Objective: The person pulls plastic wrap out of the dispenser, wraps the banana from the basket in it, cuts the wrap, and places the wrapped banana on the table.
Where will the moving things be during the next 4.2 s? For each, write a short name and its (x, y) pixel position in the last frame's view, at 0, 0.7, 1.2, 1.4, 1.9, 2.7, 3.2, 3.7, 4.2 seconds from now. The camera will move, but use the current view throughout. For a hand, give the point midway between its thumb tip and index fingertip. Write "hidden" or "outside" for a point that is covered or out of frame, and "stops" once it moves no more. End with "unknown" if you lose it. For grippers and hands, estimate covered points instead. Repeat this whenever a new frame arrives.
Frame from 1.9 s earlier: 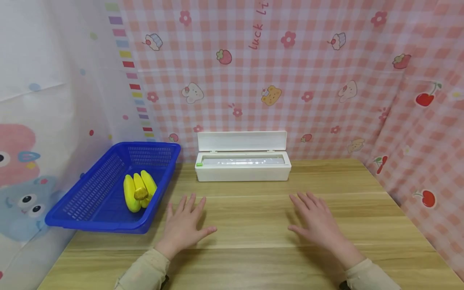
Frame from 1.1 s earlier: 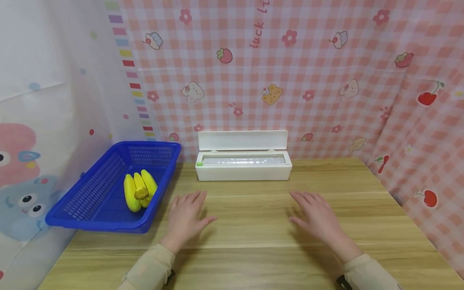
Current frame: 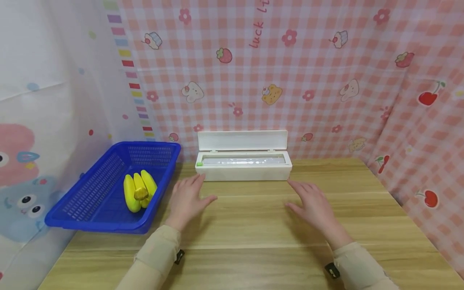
left hand: (211, 183) (213, 176) (213, 174) (213, 174) (209, 166) (209, 159) stops
right hand: (283, 190) (280, 182) (279, 182) (279, 181) (284, 172) (281, 159) (280, 156) stops

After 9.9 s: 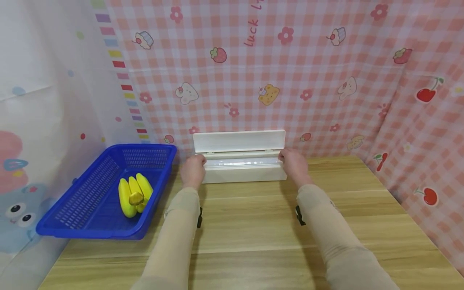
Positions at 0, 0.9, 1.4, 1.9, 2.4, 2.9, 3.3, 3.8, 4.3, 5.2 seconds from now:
left hand: (204, 163) (203, 160) (203, 159) (204, 157) (204, 157) (203, 155) (202, 154) (202, 153) stops
right hand: (277, 158) (278, 156) (278, 155) (279, 154) (278, 152) (279, 151) (280, 150) (280, 148) stops

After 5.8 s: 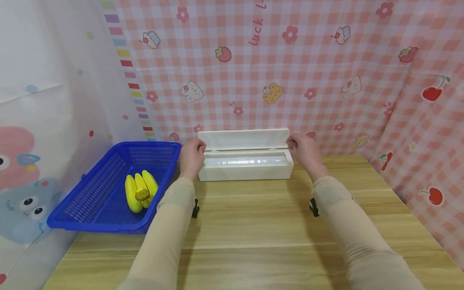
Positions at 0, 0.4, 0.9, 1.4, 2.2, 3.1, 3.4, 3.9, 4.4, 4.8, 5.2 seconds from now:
clear plastic wrap: (246, 152) (246, 151) (247, 151) (246, 150) (246, 148) (246, 146) stops
left hand: (204, 146) (204, 144) (203, 143) (203, 141) (201, 139) (200, 135) (200, 133) (200, 131) (199, 129) stops
right hand: (287, 143) (287, 142) (288, 141) (288, 139) (288, 136) (289, 132) (290, 131) (291, 129) (292, 127) (292, 125) (293, 123)

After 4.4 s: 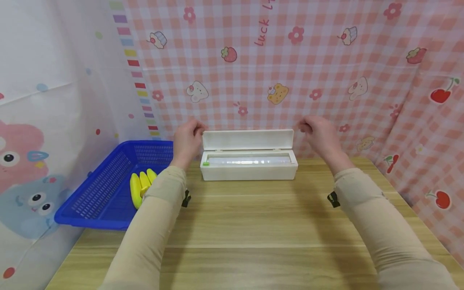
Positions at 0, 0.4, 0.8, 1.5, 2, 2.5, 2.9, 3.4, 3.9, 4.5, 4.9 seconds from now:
clear plastic wrap: (250, 144) (250, 143) (250, 143) (250, 140) (251, 139) (250, 138) (251, 137) (251, 135) stops
left hand: (203, 129) (203, 127) (202, 126) (201, 122) (201, 119) (199, 117) (199, 114) (198, 113) (198, 109) (196, 107) (196, 105)
right hand: (297, 127) (297, 125) (298, 124) (301, 120) (302, 117) (303, 114) (304, 112) (306, 109) (307, 106) (308, 103) (309, 101)

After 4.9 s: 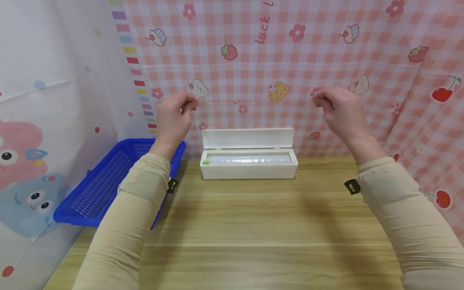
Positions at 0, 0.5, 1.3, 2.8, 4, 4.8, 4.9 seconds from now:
clear plastic wrap: (252, 130) (252, 129) (252, 128) (253, 125) (254, 123) stops
left hand: (196, 103) (195, 101) (195, 99) (190, 94) (186, 89) (184, 84) (184, 84)
right hand: (310, 100) (313, 98) (316, 95) (319, 89) (325, 82) (328, 78) (329, 77)

